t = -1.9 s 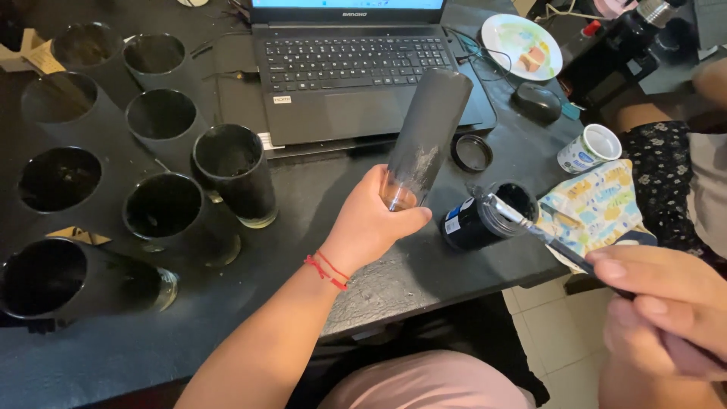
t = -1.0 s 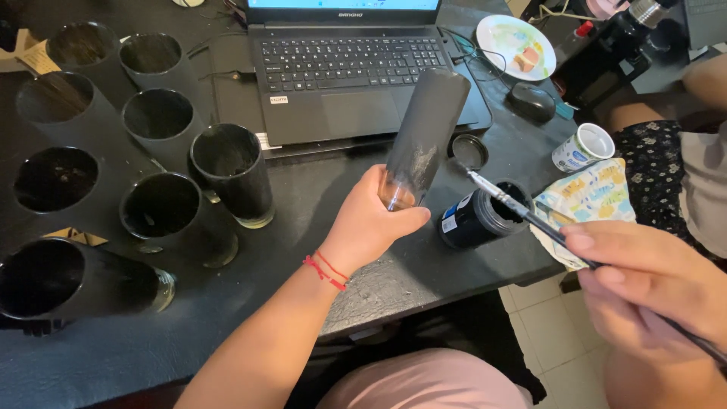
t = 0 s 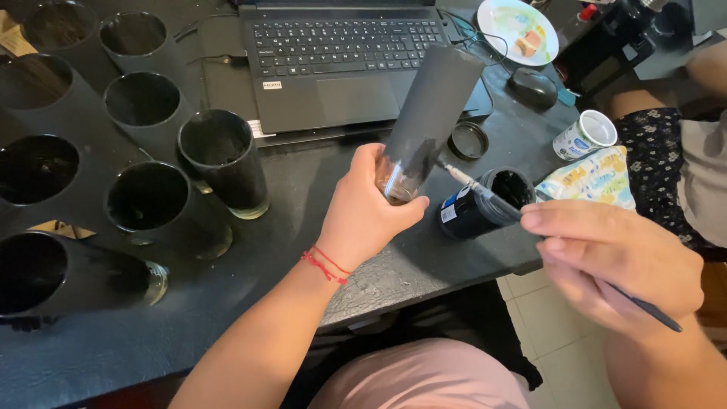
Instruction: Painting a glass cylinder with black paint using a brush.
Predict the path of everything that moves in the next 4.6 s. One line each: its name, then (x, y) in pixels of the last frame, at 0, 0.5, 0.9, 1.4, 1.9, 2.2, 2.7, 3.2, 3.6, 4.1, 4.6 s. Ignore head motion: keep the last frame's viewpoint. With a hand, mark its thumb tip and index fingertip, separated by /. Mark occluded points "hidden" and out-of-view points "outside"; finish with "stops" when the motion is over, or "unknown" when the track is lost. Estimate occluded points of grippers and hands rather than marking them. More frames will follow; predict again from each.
tall glass partly painted black: (429, 124) (433, 127) (433, 127) (433, 127) (433, 129) (433, 128) (434, 128) (435, 128) (434, 129) (436, 128) (442, 137)
black-handled paintbrush: (557, 242) (555, 239) (548, 239) (557, 251) (559, 258) (560, 259) (560, 262) (561, 263) (562, 264) (534, 259) (498, 254)
left hand: (423, 201)/(392, 163) (423, 204)/(394, 163) (422, 204)/(393, 163) (423, 204)/(393, 163) (423, 205)/(394, 164) (423, 205)/(394, 163) (425, 204)/(395, 164) (425, 205)/(396, 164) (424, 205)/(395, 165) (426, 206)/(398, 163) (406, 203)/(390, 163)
right hand: (543, 246)/(548, 246) (544, 241)/(553, 244) (539, 240)/(548, 246) (559, 276)/(555, 259) (564, 291)/(563, 263) (563, 288)/(562, 263) (564, 292)/(562, 265) (567, 293)/(561, 267) (568, 293)/(565, 268) (523, 265)/(526, 267) (491, 258)/(492, 259)

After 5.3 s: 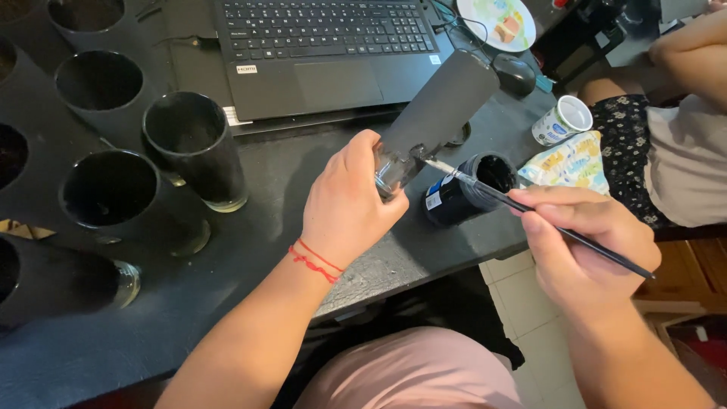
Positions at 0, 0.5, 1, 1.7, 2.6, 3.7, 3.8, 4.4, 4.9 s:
tall glass partly painted black: (435, 123) (442, 117) (446, 122) (450, 124) (454, 126) (453, 128) (446, 126) (437, 126) (440, 127)
black-handled paintbrush: (532, 214) (526, 209) (539, 218) (542, 220) (542, 221) (552, 226) (569, 230) (500, 261) (539, 240)
left hand: (393, 190)/(379, 149) (408, 195)/(387, 149) (408, 198)/(389, 154) (407, 200)/(392, 154) (409, 201)/(392, 156) (409, 203)/(393, 155) (408, 200)/(389, 154) (400, 197)/(380, 158) (395, 196)/(381, 157)
right hand: (529, 210)/(544, 216) (541, 212)/(547, 208) (549, 220)/(561, 220) (547, 222)/(565, 222) (548, 222)/(567, 221) (548, 229)/(567, 224) (567, 231)/(588, 231) (492, 269)/(511, 271) (526, 236)/(546, 245)

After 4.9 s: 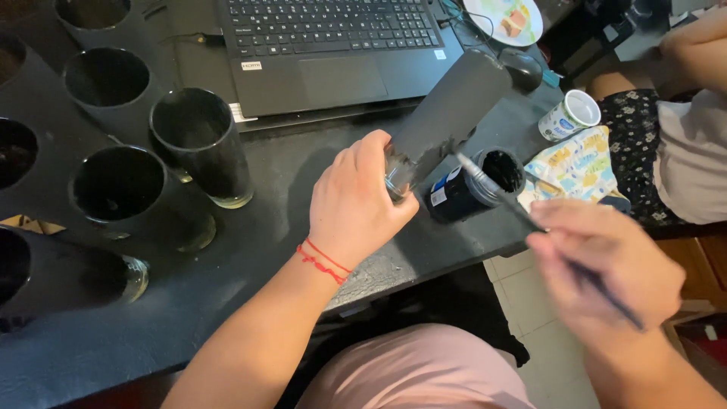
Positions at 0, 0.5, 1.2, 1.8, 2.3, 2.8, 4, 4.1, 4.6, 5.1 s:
tall glass partly painted black: (445, 123) (449, 129) (446, 134) (449, 137) (451, 129) (405, 100) (425, 122) (424, 125) (428, 133) (428, 135)
black-handled paintbrush: (545, 235) (528, 243) (515, 245) (515, 233) (577, 221) (589, 238) (625, 219) (612, 280) (633, 231) (613, 225)
left hand: (400, 193)/(386, 154) (391, 192)/(384, 159) (386, 188)/(383, 162) (364, 166)/(385, 113) (391, 188)/(374, 109) (349, 195)/(405, 193) (373, 205)/(395, 225) (377, 205)/(382, 243) (375, 212)/(392, 232) (371, 210)/(395, 232)
right hand: (532, 232)/(553, 241) (517, 241)/(509, 243) (501, 236)/(509, 246) (503, 223)/(508, 241) (570, 230)/(587, 223) (624, 245)/(656, 280) (640, 222)/(638, 228) (571, 288)/(564, 274) (641, 266)/(635, 227) (633, 263)/(592, 225)

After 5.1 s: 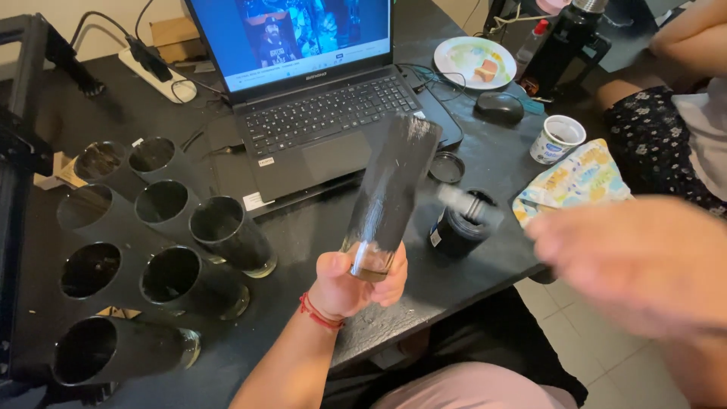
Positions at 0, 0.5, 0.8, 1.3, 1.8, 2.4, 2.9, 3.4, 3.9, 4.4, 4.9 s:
tall glass partly painted black: (392, 195) (399, 194) (406, 196) (405, 194) (405, 195) (372, 177) (363, 166) (407, 202) (451, 273) (461, 293) (469, 307)
black-handled paintbrush: (568, 244) (565, 258) (573, 184) (577, 177) (543, 272) (587, 158) (607, 198) (584, 321) outside outside outside
left hand: (350, 265)/(384, 278) (368, 265)/(391, 278) (379, 265)/(380, 286) (381, 262)/(381, 283) (386, 267)/(371, 283) (390, 246)/(381, 235) (383, 228)/(372, 219) (415, 299)/(398, 291) (449, 387)/(420, 373) (459, 407)/(427, 387) outside/(431, 404)
right hand: (594, 276)/(550, 247) (578, 272)/(544, 260) (567, 179)/(565, 187) (573, 173)/(580, 171) (544, 287)/(525, 271) (586, 180)/(574, 175) (625, 243)/(618, 205) (603, 335)/(566, 314) outside outside outside

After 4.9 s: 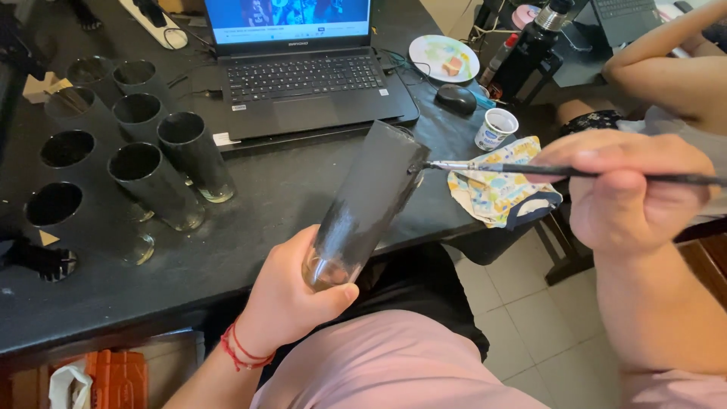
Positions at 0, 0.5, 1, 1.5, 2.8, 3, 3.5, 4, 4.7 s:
tall glass partly painted black: (365, 206) (360, 218) (348, 212) (355, 218) (356, 229) (356, 227) (301, 190) (297, 139) (247, 148)
black-handled paintbrush: (570, 172) (580, 151) (574, 227) (573, 195) (572, 233) (587, 202) (506, 166) (467, 151) (473, 154)
left hand: (350, 288)/(324, 274) (337, 299)/(321, 276) (329, 296)/(302, 282) (330, 306)/(305, 287) (330, 312)/(317, 295) (330, 307)/(318, 290) (306, 256)/(326, 243) (254, 231)/(325, 228) (249, 279)/(314, 253)
right hand: (616, 177)/(582, 155) (646, 142)/(596, 138) (651, 269)/(622, 240) (653, 202)/(625, 188) (652, 273)/(610, 235) (719, 277)/(691, 230) (513, 179)/(503, 174) (470, 170)/(465, 160) (473, 171)/(469, 159)

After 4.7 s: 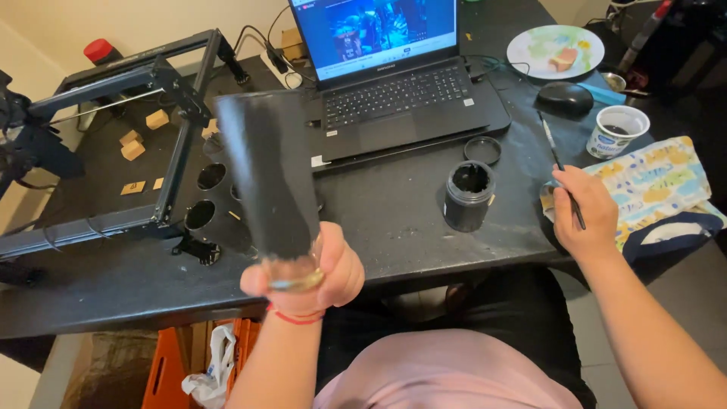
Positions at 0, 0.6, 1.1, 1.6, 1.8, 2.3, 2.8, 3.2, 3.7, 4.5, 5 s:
tall glass partly painted black: (273, 189) (320, 197) (349, 194) (350, 194) (347, 195) (345, 195) (347, 195) (344, 195) (344, 197) (359, 201) (374, 220)
left hand: (265, 287)/(325, 270) (362, 252)/(359, 239) (371, 241)/(366, 229) (372, 242)/(361, 227) (372, 241)/(360, 226) (371, 239)/(359, 226) (370, 240)/(359, 224) (370, 240)/(359, 224) (370, 240)/(359, 227) (387, 263)/(382, 236) (398, 281)/(391, 254)
right hand: (562, 188)/(556, 175) (557, 188)/(554, 174) (550, 188)/(550, 174) stops

